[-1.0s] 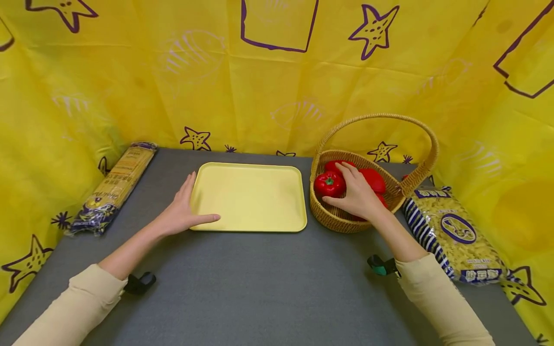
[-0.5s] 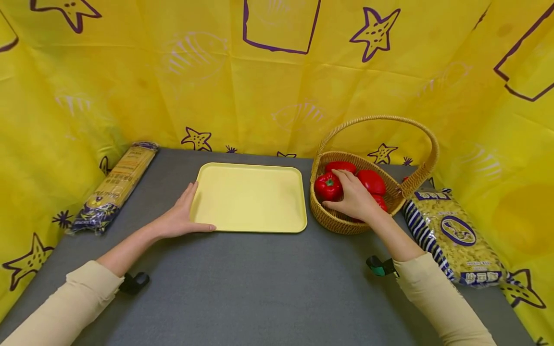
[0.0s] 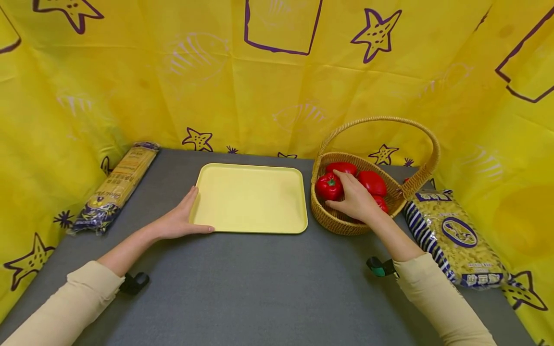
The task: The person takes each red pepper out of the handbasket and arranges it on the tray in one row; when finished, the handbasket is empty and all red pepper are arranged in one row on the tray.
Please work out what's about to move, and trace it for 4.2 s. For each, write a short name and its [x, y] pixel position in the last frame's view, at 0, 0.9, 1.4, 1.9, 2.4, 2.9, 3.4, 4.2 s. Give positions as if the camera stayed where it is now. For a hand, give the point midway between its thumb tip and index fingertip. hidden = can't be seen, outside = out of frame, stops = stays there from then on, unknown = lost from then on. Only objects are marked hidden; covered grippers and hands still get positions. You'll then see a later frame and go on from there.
red bell pepper: [329, 187] [336, 187] [337, 186] [327, 184] [305, 184] [291, 185] [277, 185] [253, 187]
right hand: [328, 187] [333, 187] [335, 186] [324, 185] [302, 184] [288, 185] [273, 185] [249, 186]

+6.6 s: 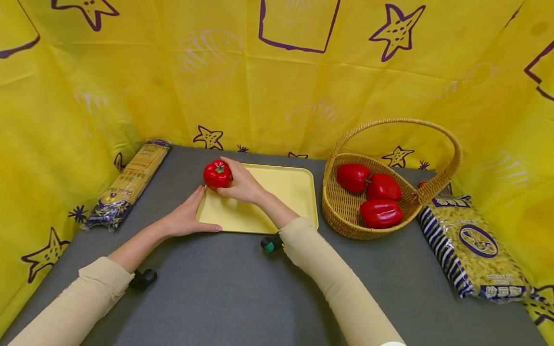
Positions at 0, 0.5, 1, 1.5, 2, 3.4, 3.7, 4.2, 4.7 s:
right hand: [214, 173] [212, 172] [216, 173] [226, 173] [246, 177] [313, 195] [332, 197] [353, 203] [363, 212]

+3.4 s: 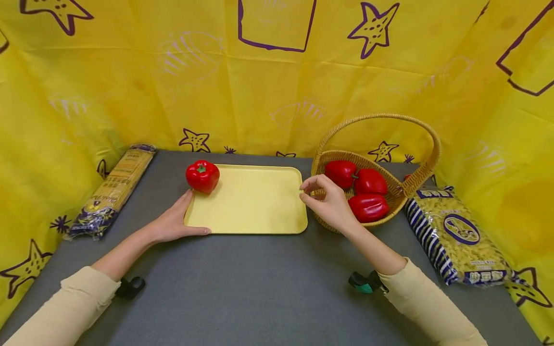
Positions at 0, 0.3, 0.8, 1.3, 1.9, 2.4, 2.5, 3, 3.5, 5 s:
red bell pepper: [369, 208] [369, 208] [369, 208] [363, 206] [361, 208] [352, 205] [349, 204] [342, 201] [340, 198] [325, 185]
right hand: [299, 193] [318, 194] [339, 199] [350, 207] [354, 210] [346, 207] [344, 206] [339, 202] [337, 199] [325, 182]

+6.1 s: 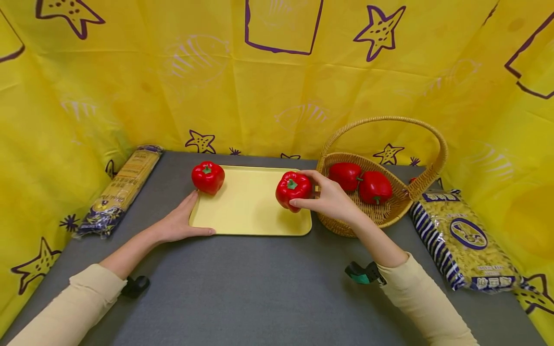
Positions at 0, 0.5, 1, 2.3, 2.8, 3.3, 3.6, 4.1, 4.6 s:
red bell pepper: [293, 191] [277, 193] [265, 193] [242, 185] [238, 182] stops
right hand: [291, 188] [275, 190] [262, 191] [239, 182] [236, 178] [233, 177] [232, 178] [235, 178] [249, 178]

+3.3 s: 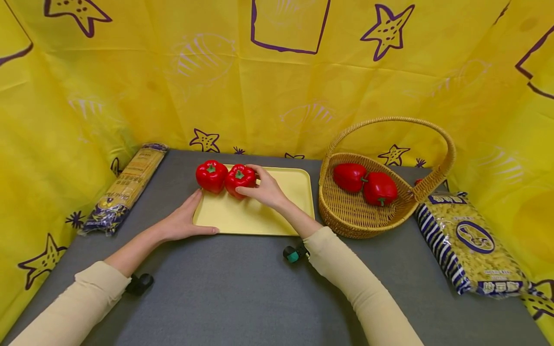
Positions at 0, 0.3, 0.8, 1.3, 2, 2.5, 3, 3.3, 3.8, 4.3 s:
right hand: [237, 177] [236, 177] [240, 177] [253, 178] [273, 180] [293, 185] [315, 187] [326, 188] [345, 188] [361, 187]

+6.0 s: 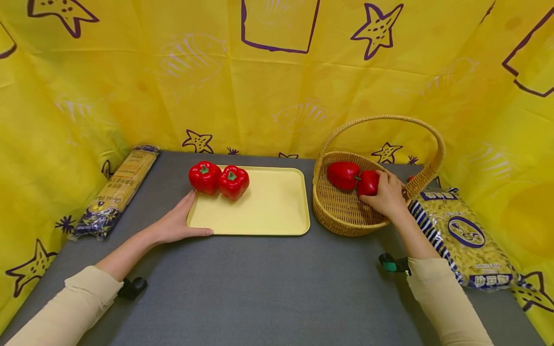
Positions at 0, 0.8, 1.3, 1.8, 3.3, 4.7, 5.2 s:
red bell pepper: [369, 185] [368, 186] [369, 186] [368, 187] [339, 191] [298, 194] [289, 195]
right hand: [369, 184] [367, 184] [369, 184] [368, 185] [335, 189] [295, 193] [286, 194]

